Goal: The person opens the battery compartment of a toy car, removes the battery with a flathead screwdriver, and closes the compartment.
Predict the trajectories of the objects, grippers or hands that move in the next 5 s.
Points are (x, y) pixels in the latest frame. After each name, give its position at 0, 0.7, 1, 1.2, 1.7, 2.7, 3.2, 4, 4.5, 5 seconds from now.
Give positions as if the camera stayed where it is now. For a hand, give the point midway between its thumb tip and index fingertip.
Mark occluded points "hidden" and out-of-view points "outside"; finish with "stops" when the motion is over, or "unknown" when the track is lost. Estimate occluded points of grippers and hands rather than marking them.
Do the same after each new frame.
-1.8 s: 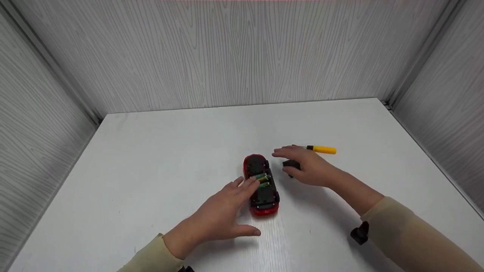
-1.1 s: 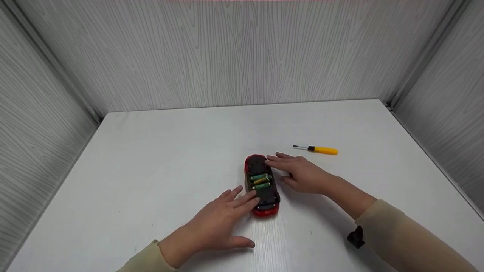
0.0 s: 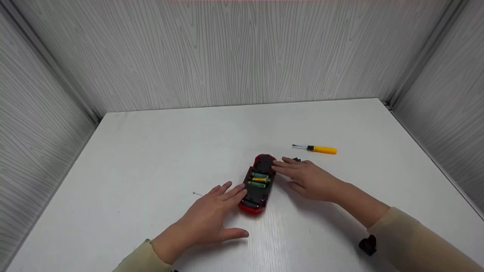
left hand: (245, 208) (239, 198) (239, 194) (239, 191) (239, 188) (238, 180) stops
right hand: (276, 171) (281, 181) (281, 184) (282, 187) (281, 192) (268, 171) (262, 171) (258, 177) stops

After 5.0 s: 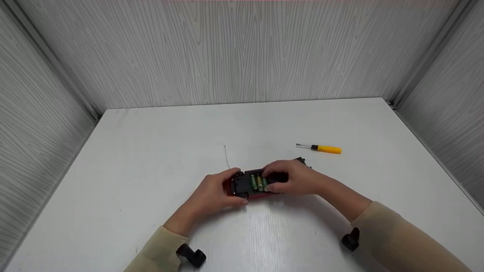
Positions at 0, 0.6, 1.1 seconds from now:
green battery: (265, 183) (267, 184) (275, 169)
right hand: (262, 180) (262, 182) (269, 168)

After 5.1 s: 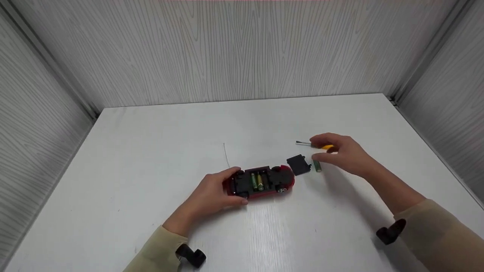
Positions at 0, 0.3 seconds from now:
right hand: (307, 147) (287, 156)

